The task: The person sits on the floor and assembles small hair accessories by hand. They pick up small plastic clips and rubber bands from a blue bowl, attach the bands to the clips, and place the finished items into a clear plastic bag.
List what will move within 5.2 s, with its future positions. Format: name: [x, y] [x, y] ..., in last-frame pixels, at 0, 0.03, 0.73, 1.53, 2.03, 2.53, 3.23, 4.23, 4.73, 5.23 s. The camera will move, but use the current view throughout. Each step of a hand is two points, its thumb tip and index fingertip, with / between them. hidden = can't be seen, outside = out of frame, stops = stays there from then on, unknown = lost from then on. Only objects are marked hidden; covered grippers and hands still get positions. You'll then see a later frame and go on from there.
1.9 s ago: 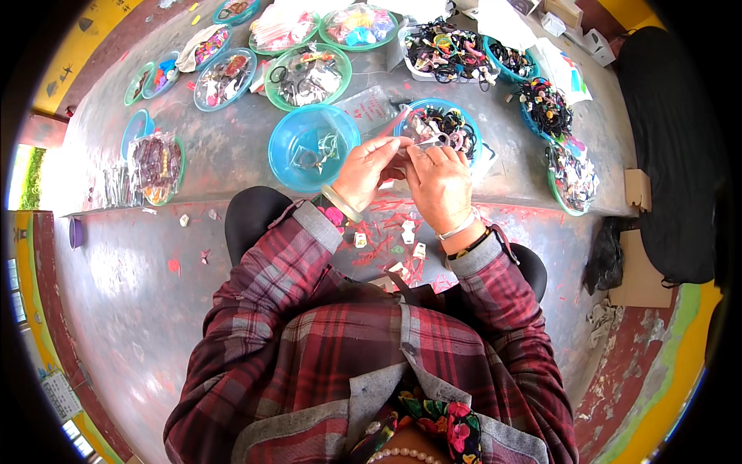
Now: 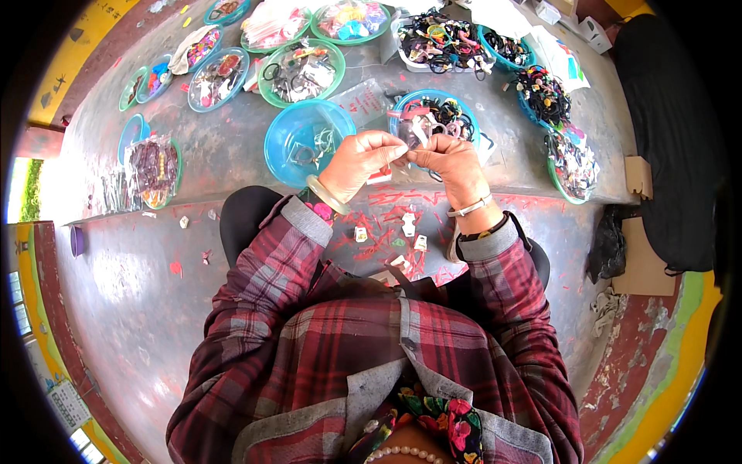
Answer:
small clear plastic bag: [412, 132] [411, 131] [411, 132] [404, 131] [395, 132] [406, 127] [408, 154] [408, 143] [403, 143] [402, 140]
left hand: [397, 150]/[404, 150] [397, 150]/[404, 150] [392, 143]/[398, 146] [409, 152]/[415, 150] [392, 138]/[404, 141] [396, 140]/[406, 140] [402, 161]/[406, 155] [380, 128]/[393, 134] [377, 130]/[391, 132] [374, 130]/[389, 129]
right hand: [413, 155]/[415, 154] [413, 155]/[415, 154] [413, 158]/[416, 158] [420, 151]/[430, 154] [406, 157]/[420, 150] [417, 148]/[414, 148] [417, 161]/[417, 154] [436, 133]/[424, 141] [428, 143]/[414, 144] [433, 135]/[414, 140]

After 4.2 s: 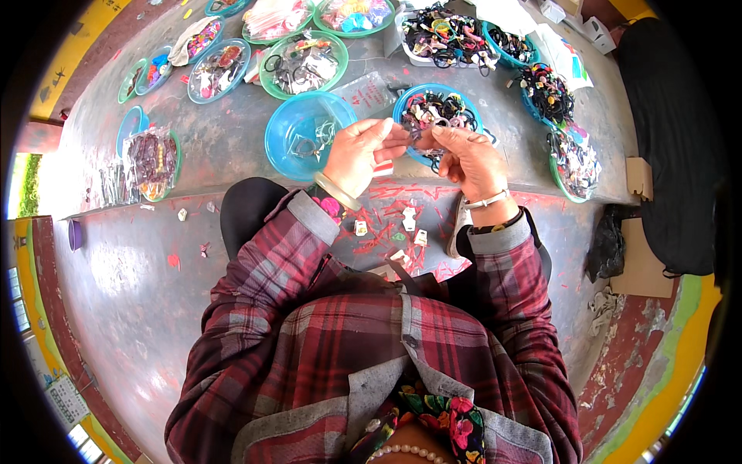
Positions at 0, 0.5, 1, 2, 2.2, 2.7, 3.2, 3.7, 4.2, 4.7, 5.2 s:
small clear plastic bag: [413, 137] [409, 137] [408, 133] [408, 136] [418, 138] [401, 148] [384, 92] [385, 109] [403, 121] [410, 128] [414, 135]
brownish hair tie with charm: hidden hidden hidden hidden hidden hidden hidden hidden [426, 115] [414, 123] [417, 135]
left hand: [385, 121]/[398, 127] [383, 123]/[396, 125] [379, 122]/[394, 122] [382, 125]/[394, 123] [399, 136]/[401, 119] [399, 141]/[408, 140] [382, 97]/[388, 96] [381, 112]/[383, 113] [395, 125]/[395, 123] [403, 130]/[407, 129] [406, 133]/[414, 132]
right hand: [442, 128]/[429, 136] [434, 137]/[420, 138] [440, 129]/[420, 134] [431, 143]/[420, 134] [430, 151]/[424, 144] [409, 172]/[403, 164] [450, 116]/[448, 114] [444, 123]/[445, 121] [443, 116]/[432, 98] [433, 127]/[422, 117] [435, 131]/[427, 128]

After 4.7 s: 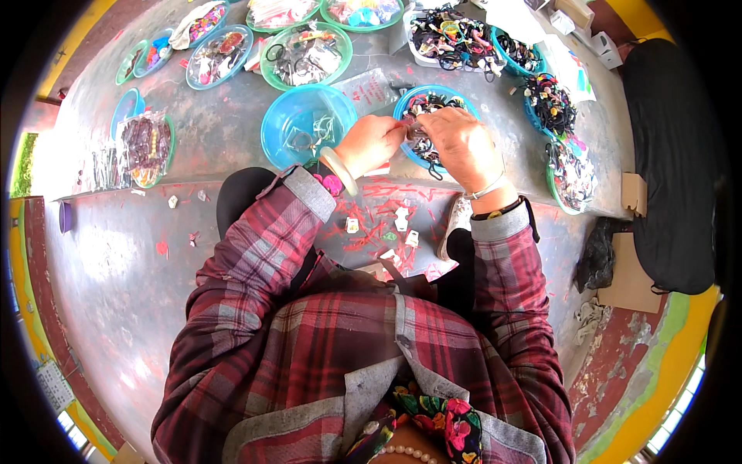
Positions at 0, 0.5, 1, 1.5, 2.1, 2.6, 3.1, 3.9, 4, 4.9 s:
brownish hair tie with charm: [416, 125] [418, 138] [416, 140] [413, 137] [408, 138] [408, 134] [415, 132] [414, 129] [413, 129] hidden
left hand: [404, 131]/[407, 130] [407, 135]/[415, 134] [406, 128]/[419, 131] [402, 118]/[418, 127] [398, 110]/[416, 118] [389, 101]/[412, 106] [396, 102]/[417, 105] [390, 101]/[406, 101] [389, 101]/[405, 101] [406, 134]/[412, 129]
right hand: [435, 131]/[426, 121] [437, 135]/[429, 132] [429, 133]/[421, 126] [430, 128]/[423, 119] [426, 136]/[414, 120] [426, 125]/[425, 107] [423, 117]/[422, 115] [426, 110]/[420, 120] [426, 110]/[421, 119] [414, 127]/[416, 127]

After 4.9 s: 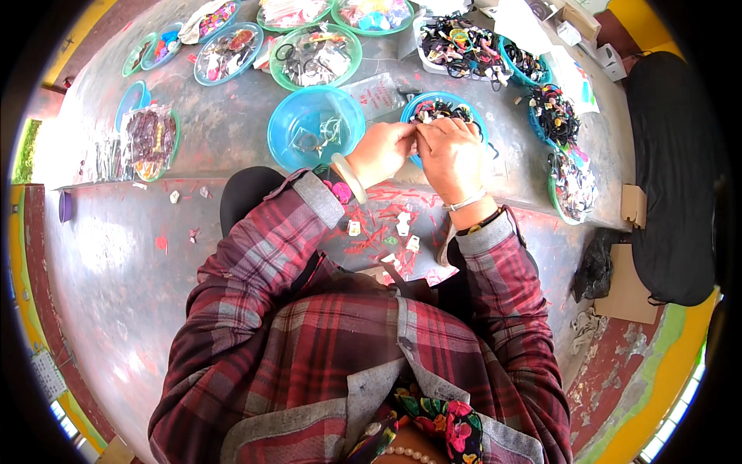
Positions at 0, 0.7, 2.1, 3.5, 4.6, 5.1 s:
small clear plastic bag: [414, 142] [414, 140] [377, 115] [389, 126] [426, 136] [420, 138]
brownish hair tie with charm: hidden hidden [378, 126] [388, 134] [423, 146] [420, 148]
left hand: [414, 140]/[421, 135] [416, 140]/[422, 134] [371, 98]/[381, 100] [376, 101]/[390, 103] [405, 118]/[414, 120] [403, 116]/[416, 119]
right hand: [424, 133]/[425, 133] [424, 135]/[427, 136] [437, 156]/[435, 150] [531, 154]/[525, 152] [436, 122]/[434, 123] [435, 131]/[427, 118]

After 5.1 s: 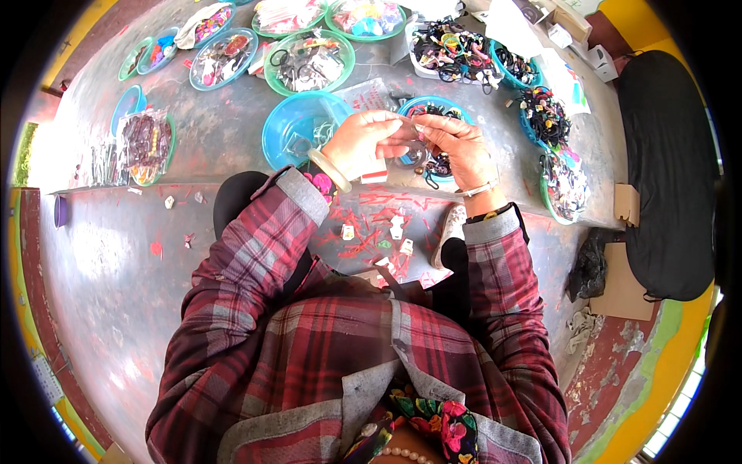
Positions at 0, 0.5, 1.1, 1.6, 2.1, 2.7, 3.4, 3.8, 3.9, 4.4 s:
small clear plastic bag: [412, 142] [413, 142] [407, 143] [410, 135] [326, 106] [284, 116] [286, 124] [319, 127] stops
brownish hair tie with charm: [412, 151] [412, 150] [406, 150] [411, 143] [328, 113] [300, 120] [286, 124] [319, 127] stops
left hand: [395, 120]/[408, 123] [394, 114]/[410, 120] [403, 126]/[409, 127] [397, 113]/[407, 121] [319, 84]/[327, 83] [294, 107]/[290, 101] [293, 134]/[287, 132] [294, 136]/[294, 134] [292, 138]/[294, 136] [378, 167]/[368, 166]
right hand: [427, 134]/[419, 121] [427, 135]/[418, 127] [412, 137]/[413, 131] [424, 132]/[424, 131] [445, 122]/[437, 125] [438, 128]/[430, 134] [443, 134]/[436, 141] [433, 137]/[428, 146] [432, 138]/[427, 148] [428, 139]/[423, 145]

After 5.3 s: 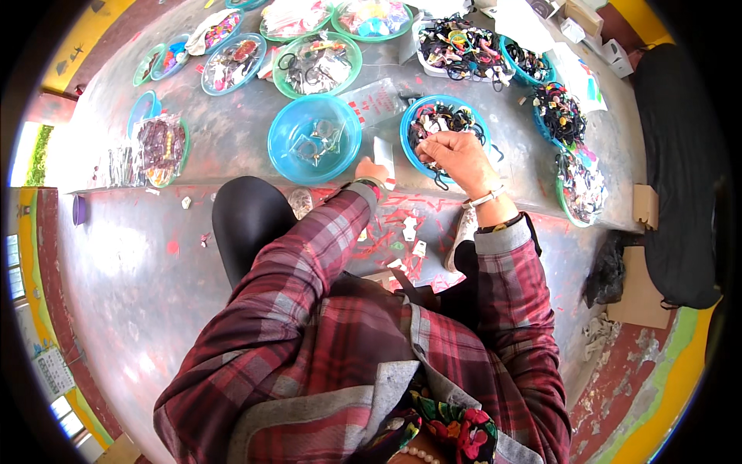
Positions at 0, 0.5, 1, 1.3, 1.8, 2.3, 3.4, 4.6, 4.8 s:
white stack of bags with red stripe: [384, 160] [408, 177] [387, 166] [379, 163] [385, 168] [390, 172] [372, 171] [383, 188] [385, 170]
small clear plastic bag: hidden hidden hidden hidden hidden [422, 156] [408, 166] [445, 130] [454, 127]
left hand: [382, 168]/[371, 157] [399, 173]/[404, 158] [410, 158]/[418, 152] [409, 158]/[418, 153] [411, 161]/[419, 155] [414, 168]/[421, 160] [410, 156]/[420, 156] [378, 185]/[379, 178] [379, 173]/[380, 164]
right hand: [426, 144]/[424, 154] [430, 137]/[434, 121] [421, 142]/[428, 115] [420, 143]/[425, 116] [422, 146]/[425, 124] [422, 141]/[425, 133] [420, 146]/[417, 134] [476, 117]/[469, 117] [472, 124]/[467, 122]

